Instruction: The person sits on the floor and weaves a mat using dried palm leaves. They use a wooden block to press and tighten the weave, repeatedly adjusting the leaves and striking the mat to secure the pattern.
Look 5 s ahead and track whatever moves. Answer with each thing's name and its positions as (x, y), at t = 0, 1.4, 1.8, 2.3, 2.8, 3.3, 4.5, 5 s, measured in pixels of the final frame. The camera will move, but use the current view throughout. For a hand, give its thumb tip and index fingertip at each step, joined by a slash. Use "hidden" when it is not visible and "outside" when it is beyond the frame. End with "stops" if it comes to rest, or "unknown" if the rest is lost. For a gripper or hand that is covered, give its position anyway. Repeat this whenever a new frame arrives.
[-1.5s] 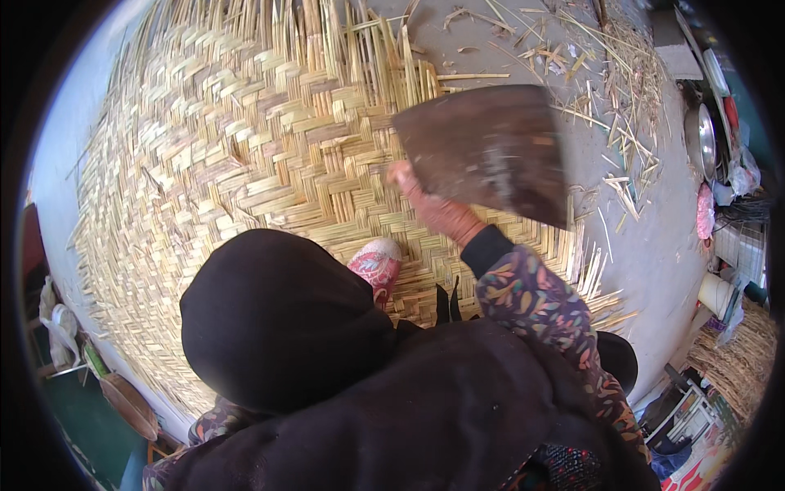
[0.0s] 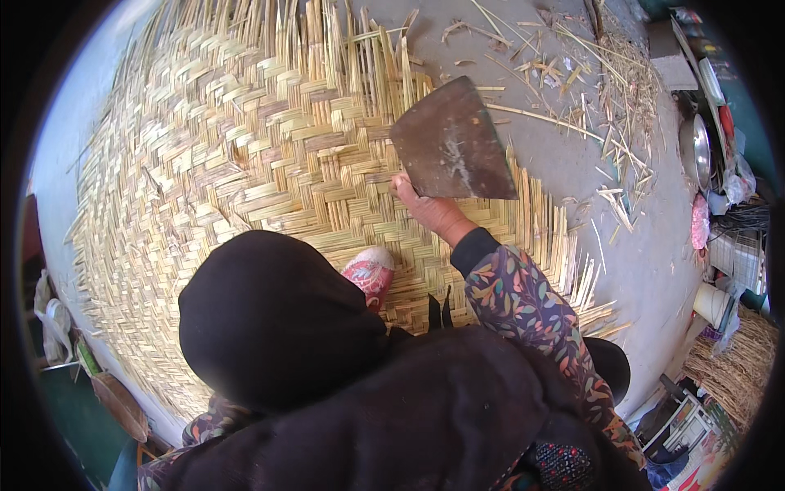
broad metal cleaver: (450, 147) (455, 62) (434, 62) (446, 75) (445, 181) (452, 191) (468, 132) (477, 122)
long pale reed strip: (537, 117) (537, 117) (537, 117) (537, 117) (537, 117) (537, 117) (584, 105) (589, 82)
left hand: (273, 241)/(249, 224) (336, 172)/(331, 144) unknown
right hand: (400, 180)/(401, 187) (363, 102)/(361, 111) (358, 100)/(354, 113) (372, 115)/(373, 125) (477, 221)/(487, 225) (482, 229)/(489, 232) (487, 177)/(490, 182) (505, 147)/(502, 157)

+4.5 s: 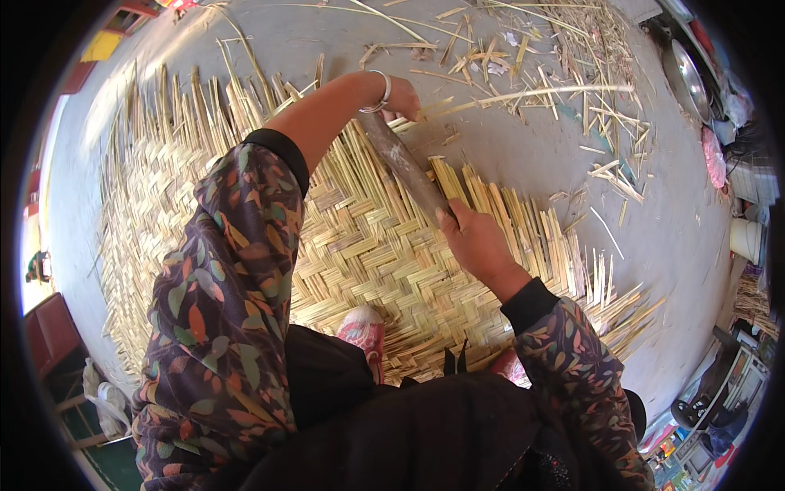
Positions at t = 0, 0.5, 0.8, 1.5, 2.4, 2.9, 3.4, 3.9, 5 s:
broad metal cleaver: (408, 172) (419, 155) (414, 156) (374, 160) (396, 191) (348, 159) (339, 134) (336, 143) (405, 168)
long pale reed strip: (521, 95) (515, 63) (514, 63) (500, 69) (334, 5) stops
left hand: (418, 123)/(412, 123) (418, 113)/(412, 113) (417, 115)/(411, 115) (416, 111)/(406, 119) (323, 120)/(333, 113) (303, 106)/(309, 103) (304, 105)/(306, 101) (309, 116)/(306, 118) (349, 131)/(348, 122)
right hand: (441, 216)/(450, 217) (456, 172)/(459, 182) (449, 177)/(452, 186) (401, 185)/(408, 185) (438, 224)/(452, 226) (415, 186)/(419, 183) (385, 150)/(387, 149) (377, 162)/(379, 162) (435, 194)/(442, 208)

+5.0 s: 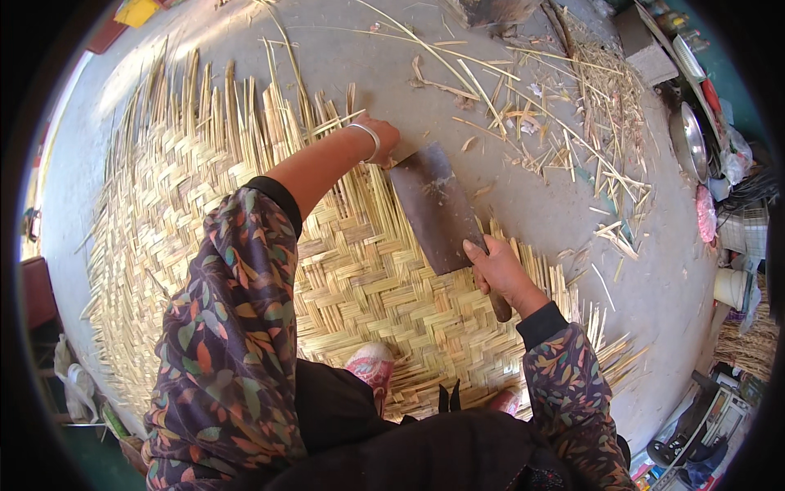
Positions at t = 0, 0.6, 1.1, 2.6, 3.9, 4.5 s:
broad metal cleaver: (438, 214) (420, 210) (405, 192) (366, 196) (359, 196) (388, 200)
left hand: (382, 166)/(381, 155) (372, 157)/(374, 151) (350, 148)/(358, 139) (363, 162)/(357, 156) (375, 164)/(370, 158) (366, 128)/(386, 112)
right hand: (465, 243)/(467, 256) (445, 242)/(446, 250) (430, 220)/(437, 228) (391, 224)/(393, 222) (381, 235)/(385, 230) (433, 252)/(436, 247)

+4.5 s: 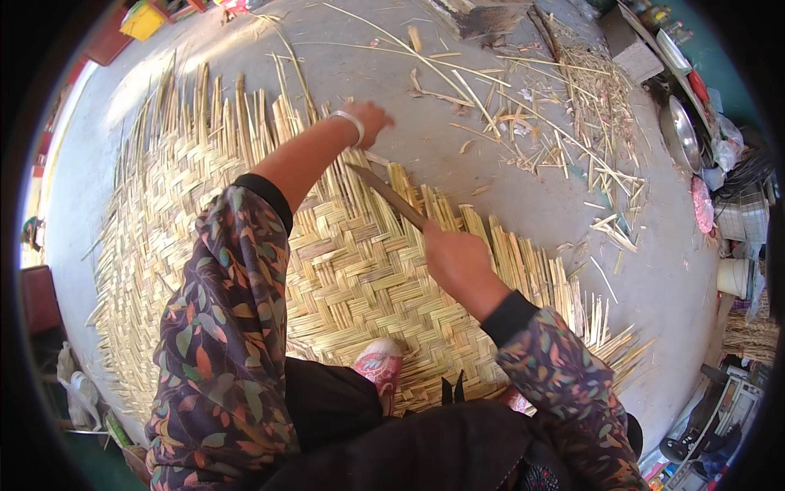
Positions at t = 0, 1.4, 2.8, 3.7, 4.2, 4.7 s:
broad metal cleaver: (392, 199) (412, 262) (301, 190) (284, 180) (287, 182) (283, 169)
left hand: (370, 136)/(387, 121) (287, 143)/(265, 108) (289, 407)/(271, 416) (305, 417)/(280, 429) (264, 353)/(258, 351) (263, 346)/(251, 351)
right hand: (437, 246)/(440, 242) (458, 300)/(458, 296) (336, 213)/(345, 202) (310, 203)/(317, 191) (312, 206)/(318, 194) (307, 190)/(313, 181)

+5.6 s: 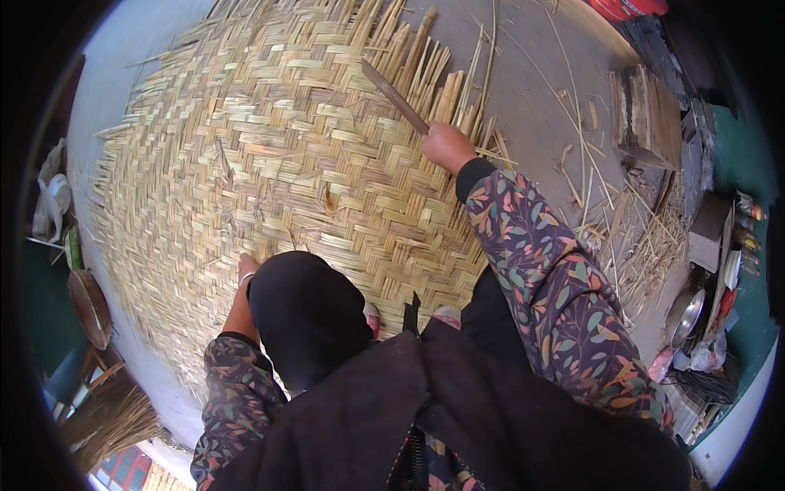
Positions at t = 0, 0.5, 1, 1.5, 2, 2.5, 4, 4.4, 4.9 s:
broad metal cleaver: (397, 99) (390, 100) (401, 107) (414, 102) (407, 100) (399, 99) (342, 145) (342, 146) (336, 151)
left hand: (270, 259)/(250, 263) (295, 296)/(294, 294) (278, 177)/(273, 150) (262, 160)/(265, 141) (268, 150)/(262, 141) (280, 156)/(275, 143) (277, 154)/(276, 149) (273, 160)/(271, 156) (283, 159)/(270, 157)
right hand: (430, 139)/(428, 136) (421, 142)/(420, 142) (433, 145)/(430, 137) (431, 142)/(436, 141) (436, 143)/(432, 142) (421, 136)/(424, 136) (345, 190)/(349, 189) stops

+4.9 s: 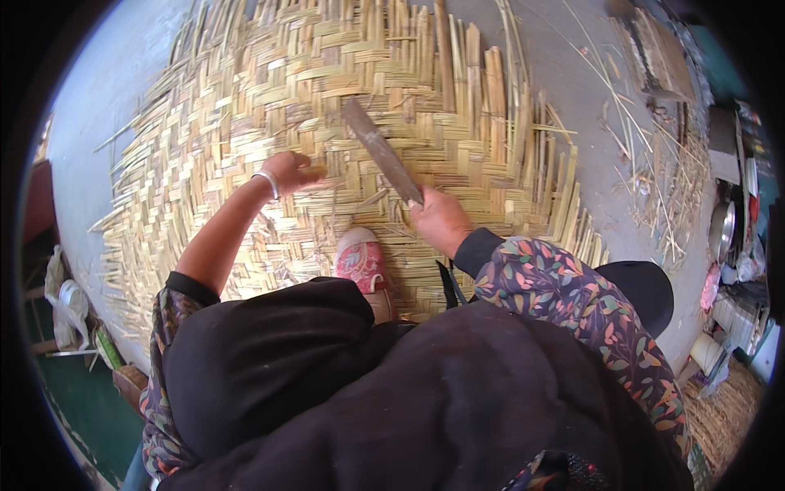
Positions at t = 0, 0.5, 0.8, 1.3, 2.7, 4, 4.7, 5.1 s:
broad metal cleaver: (384, 155) (361, 172) (342, 175) (330, 168) (342, 170) (321, 118) (399, 120) (397, 121)
left hand: (322, 176)/(304, 175) (329, 170)/(317, 170) (325, 173)/(316, 174) (317, 174)/(309, 178) (313, 160)/(306, 163) (313, 164)/(311, 163) (324, 163)/(312, 161) (322, 158)/(306, 160)
right hand: (412, 204)/(414, 196) (393, 221)/(398, 218) (379, 222)/(383, 217) (365, 221)/(367, 215) (351, 218)/(363, 226) (331, 171)/(342, 175) (414, 174)/(422, 170) (413, 173)/(419, 167)

